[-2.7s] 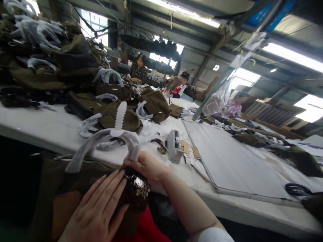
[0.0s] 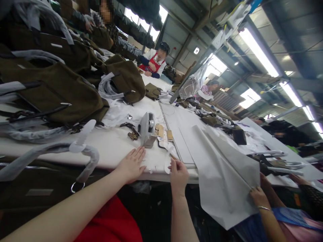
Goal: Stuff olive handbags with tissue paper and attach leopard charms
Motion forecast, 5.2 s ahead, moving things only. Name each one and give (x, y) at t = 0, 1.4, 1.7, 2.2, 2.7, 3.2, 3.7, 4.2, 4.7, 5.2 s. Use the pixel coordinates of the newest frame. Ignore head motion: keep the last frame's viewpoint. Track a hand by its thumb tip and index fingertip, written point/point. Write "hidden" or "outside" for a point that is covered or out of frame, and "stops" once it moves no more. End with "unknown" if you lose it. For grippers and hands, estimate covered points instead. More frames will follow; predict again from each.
olive handbag with brown patch: (38, 192) (38, 192) (38, 192) (38, 192) (38, 192) (19, 187) (21, 185) (20, 185) (18, 184) (17, 185)
leopard print charm: hidden (82, 201) (82, 201) (75, 204) (74, 214) (45, 225) (32, 232) (29, 237) (33, 236) (31, 241)
thin white tie: (173, 157) hidden (67, 225) hidden hidden hidden hidden hidden hidden hidden
left hand: (145, 166)/(146, 152) (110, 220)/(111, 233) (63, 225)/outside (51, 215)/(61, 214) (67, 204)/(77, 198) (36, 206)/(44, 205) (41, 212)/(46, 210) (42, 218)/(48, 211) (37, 213)/(45, 215) (39, 206)/(35, 218)
right hand: (174, 160)/(172, 164) (107, 216)/(112, 216) (63, 235)/(68, 241) (92, 196)/(86, 193) (72, 205)/(78, 198) (55, 214)/(51, 204) (68, 203)/(60, 214) (61, 209)/(56, 225) (50, 210)/(45, 226) (49, 212)/(43, 228)

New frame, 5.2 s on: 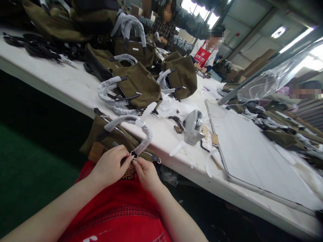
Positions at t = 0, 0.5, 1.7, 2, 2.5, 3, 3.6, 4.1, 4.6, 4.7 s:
leopard print charm: (129, 172) (132, 160) (133, 167) (133, 167) (132, 167) (132, 166) (129, 168) (130, 169) (127, 169) (127, 169)
left hand: (131, 155)/(128, 161) (129, 151)/(126, 158) (133, 161)/(135, 159) (133, 164)/(135, 161) (134, 162)/(135, 160) (133, 150)/(132, 153) (130, 145)/(128, 144) (134, 156)/(136, 160) (134, 160)/(134, 159) (136, 160)/(136, 159)
right hand: (134, 161)/(131, 169) (135, 163)/(136, 156) (139, 163)/(136, 167) (139, 162)/(136, 166) (137, 160)/(135, 166) (141, 160)/(137, 156) (139, 160)/(139, 156) (140, 161)/(139, 161) (137, 161)/(135, 164) (138, 158)/(136, 162)

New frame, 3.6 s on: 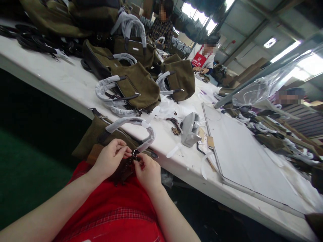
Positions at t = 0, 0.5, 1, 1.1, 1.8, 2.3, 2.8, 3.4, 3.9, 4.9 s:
olive handbag with brown patch: (107, 138) (108, 141) (109, 143) (109, 143) (105, 144) (105, 144) (103, 141) (108, 141) (108, 143) (106, 146)
leopard print charm: (126, 170) (127, 171) (126, 173) (126, 172) (129, 171) (131, 172) (133, 168) (129, 173) stops
left hand: (128, 146)/(125, 145) (130, 157)/(132, 162) (131, 162)/(131, 160) (133, 161)/(133, 160) (131, 163)/(134, 166) (129, 162)/(131, 167) (132, 158)/(136, 158) (134, 145)/(133, 147) (136, 153)/(134, 155) (134, 156)/(137, 161)
right hand: (136, 161)/(136, 157) (137, 163)/(136, 162) (134, 162)/(132, 165) (136, 160)/(133, 163) (133, 159)/(128, 161) (133, 161)/(130, 163) (139, 155)/(137, 161) (155, 163)/(152, 157) (150, 162)/(147, 158) (139, 152)/(136, 157)

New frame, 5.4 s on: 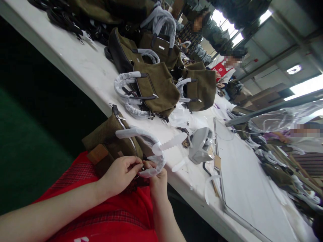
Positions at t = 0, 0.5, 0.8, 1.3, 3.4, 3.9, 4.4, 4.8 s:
olive handbag with brown patch: (114, 145) (114, 147) (114, 148) (123, 152) hidden hidden hidden (112, 149)
small white tissue sheet: hidden hidden hidden hidden hidden hidden (207, 131) (134, 179)
left hand: (143, 165)/(145, 170) (143, 166)/(144, 173) (143, 166)/(144, 172) (125, 144)/(126, 139) unknown
right hand: (144, 165)/(141, 166) (145, 166)/(146, 171) (144, 168)/(146, 173) (157, 168)/(155, 166) (192, 121)/(189, 122) unknown

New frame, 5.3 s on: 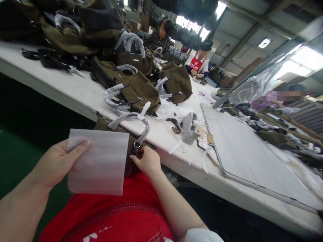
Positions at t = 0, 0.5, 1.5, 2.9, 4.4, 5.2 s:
small white tissue sheet: (98, 162) (121, 174) (127, 169) (124, 168) (112, 178) (115, 174)
left hand: (91, 142)/(90, 145) (129, 145)/(131, 148) (137, 147)/(139, 147) (134, 148)/(136, 148) (130, 149)/(130, 150) (132, 148)/(130, 159)
right hand: (132, 156)/(141, 154) (138, 144)/(139, 147) (133, 164)/(133, 171) (134, 146)/(133, 148) (134, 141)/(134, 152) (135, 143)/(132, 155)

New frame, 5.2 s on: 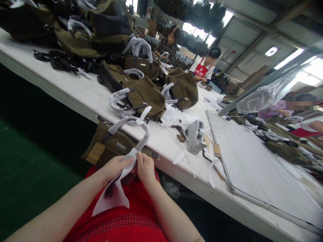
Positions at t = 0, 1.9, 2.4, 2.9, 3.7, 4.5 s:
small white tissue sheet: (116, 186) hidden (121, 182) (119, 184) stops

